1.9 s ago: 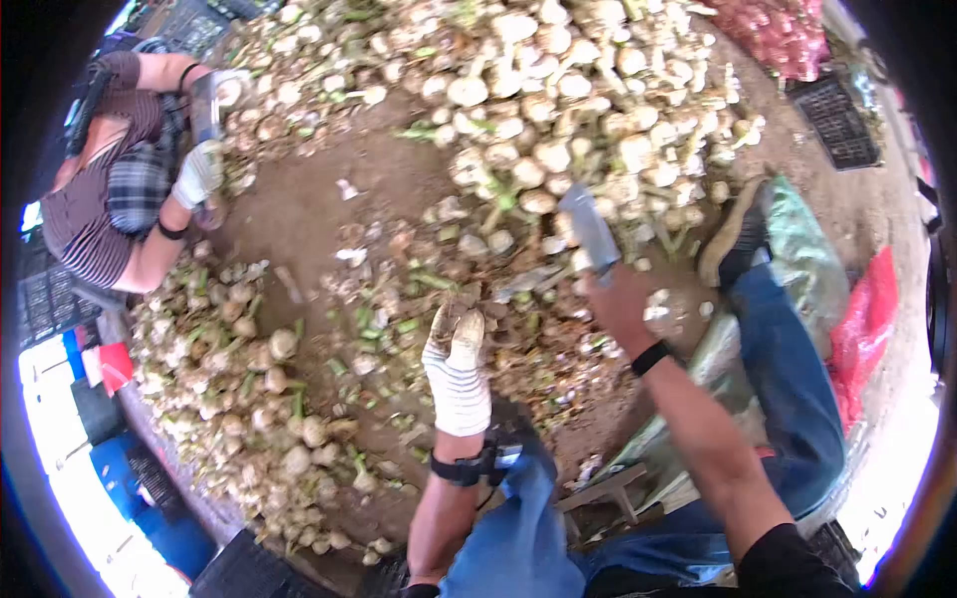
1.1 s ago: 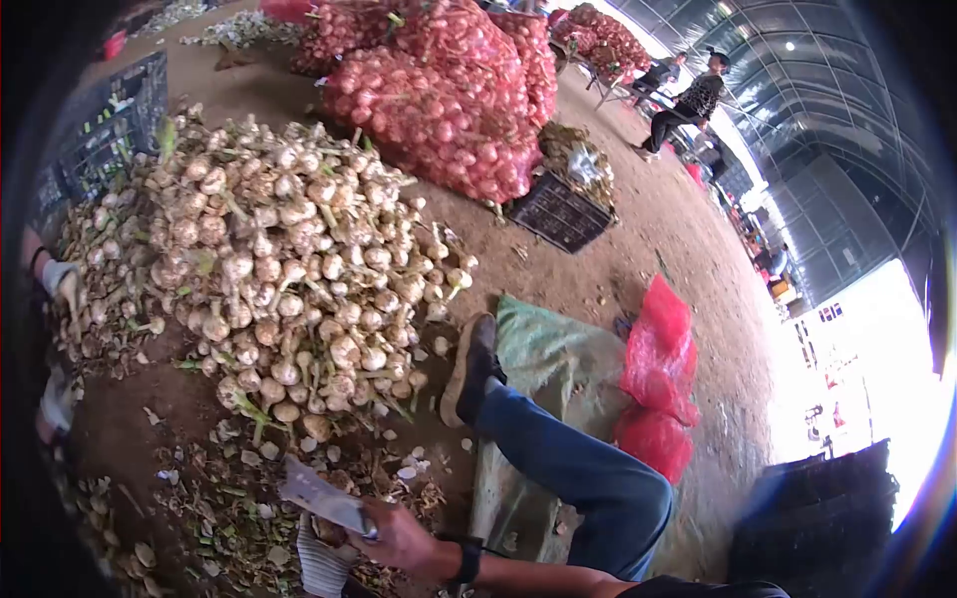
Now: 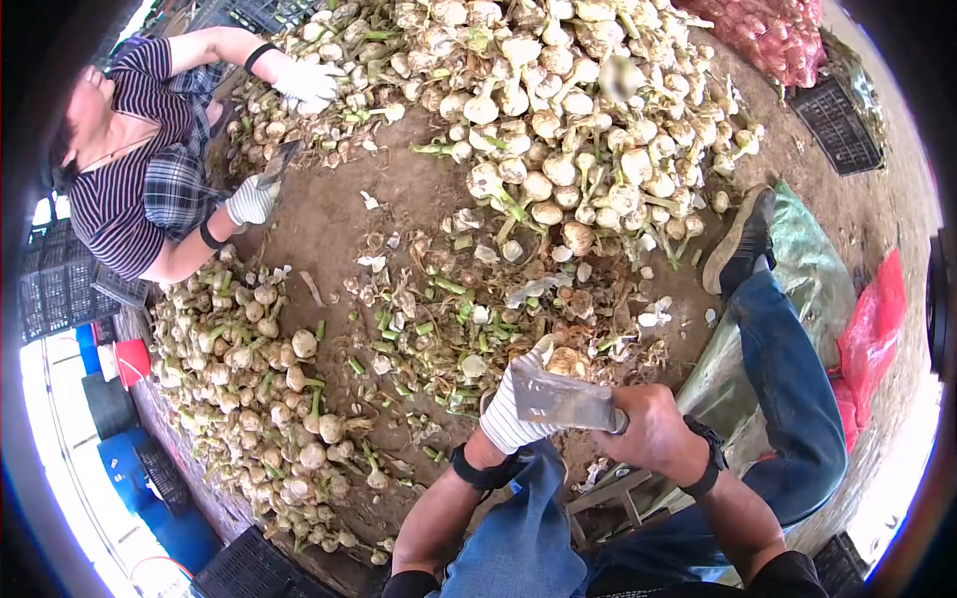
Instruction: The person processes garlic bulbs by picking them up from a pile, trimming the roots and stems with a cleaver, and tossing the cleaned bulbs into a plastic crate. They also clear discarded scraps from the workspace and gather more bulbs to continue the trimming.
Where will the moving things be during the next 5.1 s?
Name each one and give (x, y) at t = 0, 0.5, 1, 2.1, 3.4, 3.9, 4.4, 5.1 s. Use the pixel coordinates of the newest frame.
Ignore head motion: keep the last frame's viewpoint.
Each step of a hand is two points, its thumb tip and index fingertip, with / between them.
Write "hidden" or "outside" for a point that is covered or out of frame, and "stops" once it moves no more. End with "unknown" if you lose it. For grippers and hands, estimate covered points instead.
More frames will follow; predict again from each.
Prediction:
steel cleaver: (564, 401) (640, 362) (804, 478) hidden hidden hidden hidden (850, 551)
garlic bulb with loose brown skin: (568, 363) (505, 378) hidden hidden hidden hidden outside outside
left hand: (577, 422)/(558, 341) (442, 349)/(491, 339) unknown
right hand: (601, 426)/(605, 412) (634, 415)/(640, 408) (737, 540)/(731, 533) outside unknown

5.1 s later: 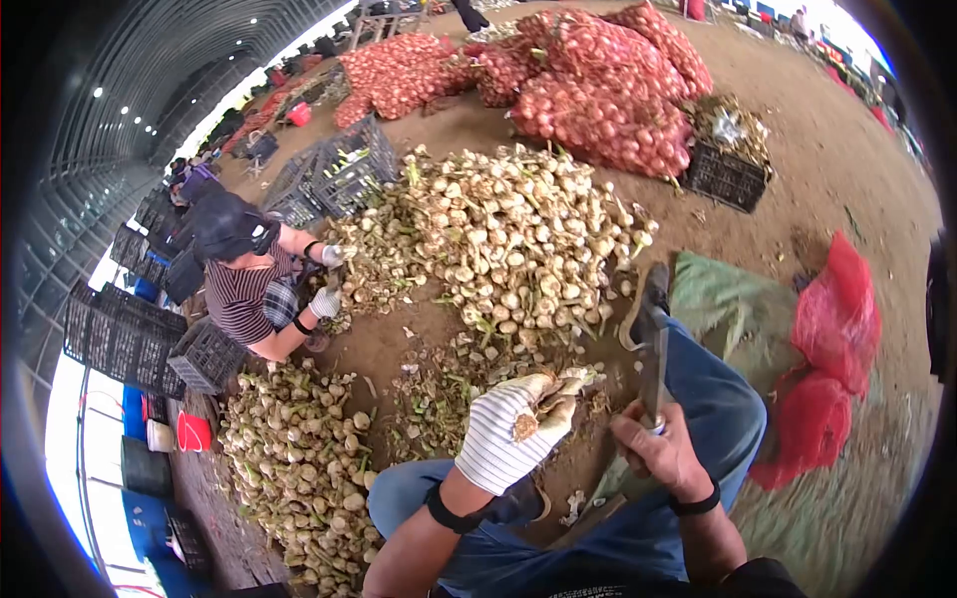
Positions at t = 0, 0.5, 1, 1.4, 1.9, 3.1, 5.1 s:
steel cleaver: (658, 374) (591, 418) (498, 352) (564, 332) (530, 291) (518, 322) (505, 415)
garlic bulb with loose brown skin: (541, 404) (409, 374) (446, 359) hidden hidden hidden hidden
garlic bulb: hidden hidden hidden hidden hidden (503, 357) (360, 396)
left hand: (563, 401)/(558, 387) (437, 370)/(434, 347) (466, 359)/(459, 345) (374, 434)/(366, 434) (431, 402)/(418, 394) (520, 377)/(506, 347) (371, 459)/(386, 439)
right hand: (622, 416)/(628, 434) (586, 457)/(595, 469) (491, 394)/(503, 405) (555, 361)/(569, 368) (535, 315)/(547, 305) (510, 357)/(504, 350) (504, 437)/(512, 447)

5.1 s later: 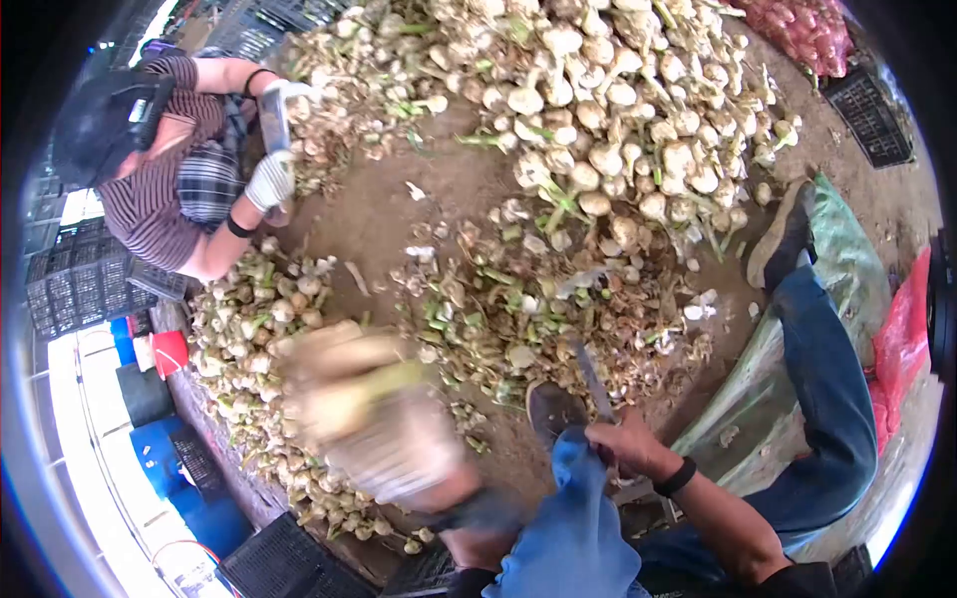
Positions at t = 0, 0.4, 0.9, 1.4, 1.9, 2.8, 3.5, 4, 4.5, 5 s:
steel cleaver: (589, 377) (596, 223) (657, 284) (617, 369) (618, 393) (619, 380) (608, 282) (565, 183) (634, 179) (614, 268)
garlic bulb: (624, 230) (622, 267) (617, 313) (615, 341) (606, 359) (202, 462) hidden hidden hidden hidden
garlic bulb: (594, 203) (594, 203) (594, 203) (594, 203) (594, 203) (594, 203) (594, 203) (602, 210) (612, 219) (577, 298)
left hand: (386, 529)/(408, 511) (366, 353)/(383, 339) (635, 339)/(616, 305) (631, 403)/(612, 337) (622, 416)/(605, 343) (253, 449)/(253, 394) (580, 324)/(571, 302) (403, 530)/(391, 519) outside/(418, 597) (346, 522)/(329, 505)
right hand: (589, 422)/(596, 434) (637, 249)/(642, 224) (631, 353)/(632, 329) (648, 408)/(661, 392) (653, 417)/(663, 411) (611, 399)/(622, 418) (605, 340)/(613, 327) (592, 224)/(609, 215) (611, 235)/(624, 231) (587, 323)/(598, 296)

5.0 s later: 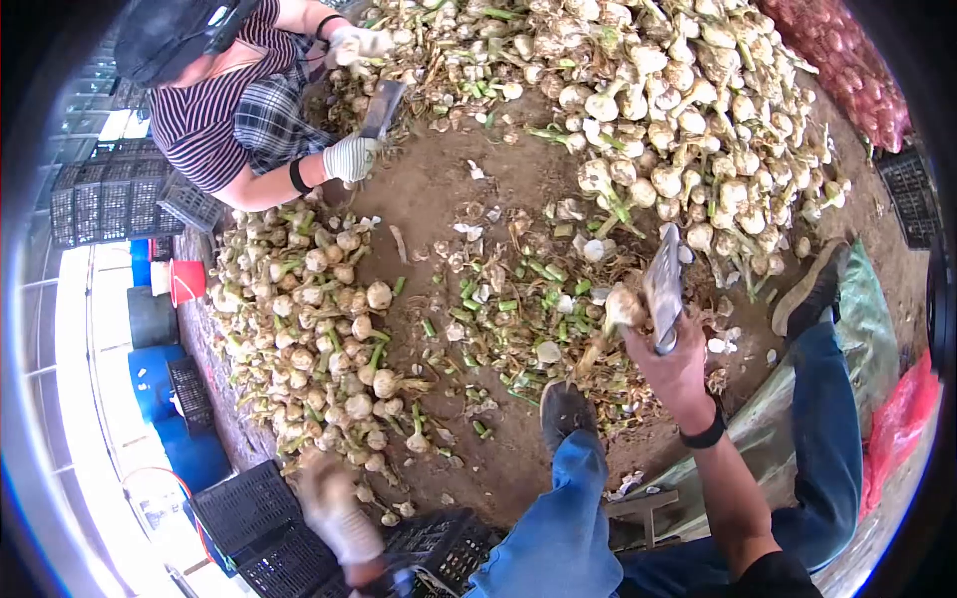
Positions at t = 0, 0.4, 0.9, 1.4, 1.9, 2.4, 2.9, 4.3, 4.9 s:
steel cleaver: (662, 284) (659, 361) (620, 414) (697, 400) (725, 303) (632, 383) (622, 173) (637, 412) (703, 364)
garlic bulb: (624, 305) (629, 347) (635, 373) (602, 381) (594, 365) (576, 364) hidden hidden hidden
garlic bulb: (594, 175) (594, 175) (594, 175) (594, 175) (594, 175) (594, 175) hidden (644, 377) (579, 337)
left hand: (344, 482)/(330, 461) (643, 383)/(634, 347) (633, 432)/(615, 353) (610, 405)/(614, 362) (594, 378)/(587, 328) (588, 368)/(578, 347) (460, 394)/(460, 385) (655, 430)/(644, 347) (560, 333)/(619, 299)
right hand: (628, 331)/(642, 308) (655, 401)/(660, 367) (643, 450)/(658, 432) (682, 429)/(682, 436) (664, 356)/(655, 363) (628, 428)/(637, 442) (616, 222)/(637, 230) (664, 447)/(670, 431) (663, 419)/(670, 437)

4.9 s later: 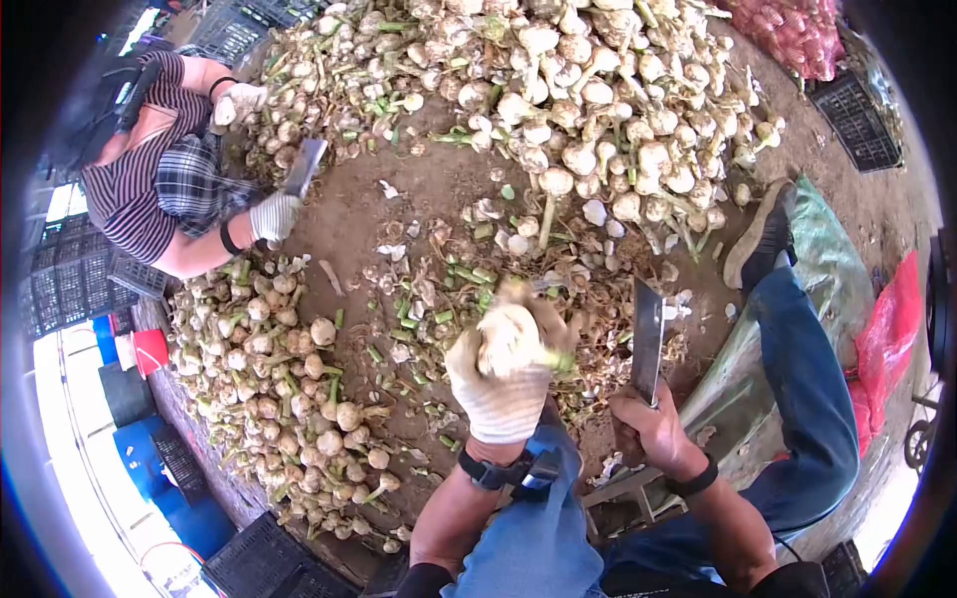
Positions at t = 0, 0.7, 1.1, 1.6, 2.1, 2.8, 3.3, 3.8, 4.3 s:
steel cleaver: (646, 339) (664, 360) (671, 368) (719, 370) (767, 388) (765, 416) (687, 393) (669, 351) (893, 425)
garlic bulb: (556, 181) (556, 181) (556, 181) (556, 181) (556, 181) (556, 181) (556, 181) (581, 210) (795, 455)
left hand: (467, 344)/(526, 296) (511, 222)/(486, 203) (569, 266)/(543, 232) (425, 403)/(438, 399) (400, 529)/(403, 517) (415, 567)/(406, 554) (513, 378)/(459, 331) (580, 240)/(566, 220) (771, 508)/(781, 392)
right hand: (614, 404)/(625, 421) (600, 407)/(604, 410) (653, 408)/(657, 431) (694, 416)/(691, 440) (729, 441)/(724, 460) (727, 457)/(720, 475) (658, 438)/(665, 453) (664, 380)/(663, 394) (822, 520)/(775, 466)

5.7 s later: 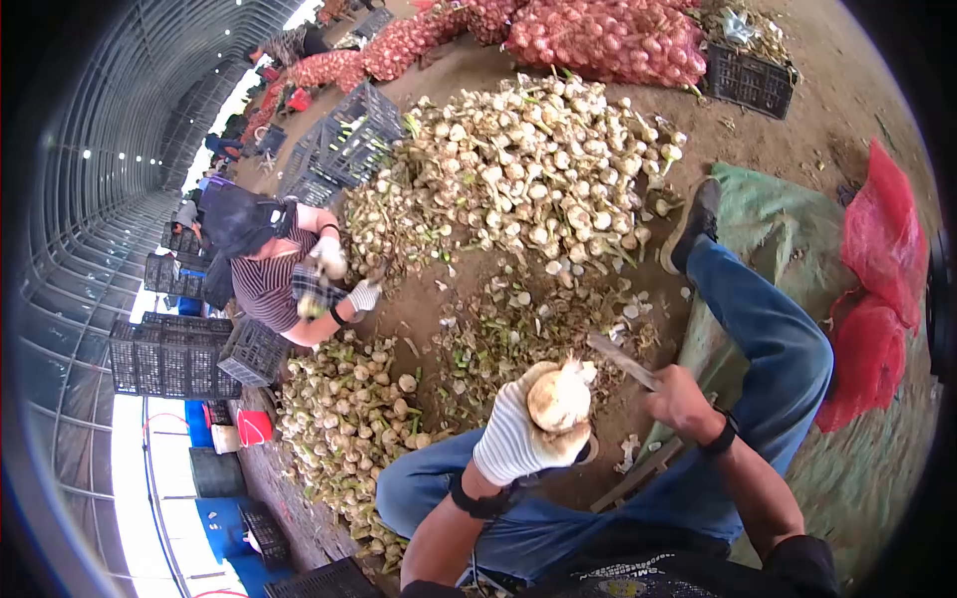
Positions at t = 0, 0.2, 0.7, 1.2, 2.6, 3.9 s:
steel cleaver: (621, 360) (628, 362) (586, 382) (583, 243) (583, 397) (626, 358)
garlic bulb: (558, 399) (532, 365) (339, 391) hidden hidden hidden
garlic bulb: hidden hidden hidden hidden (586, 360) (535, 358)
left hand: (586, 415)/(575, 376) (521, 376)/(550, 345) (301, 417)/(312, 371) (309, 368)/(327, 339) (601, 394)/(587, 343) (537, 364)/(553, 335)
right hand: (635, 402)/(639, 403) (623, 406)/(628, 420) (581, 421)/(587, 437) (595, 276)/(606, 271) (619, 413)/(625, 399) (621, 408)/(629, 419)

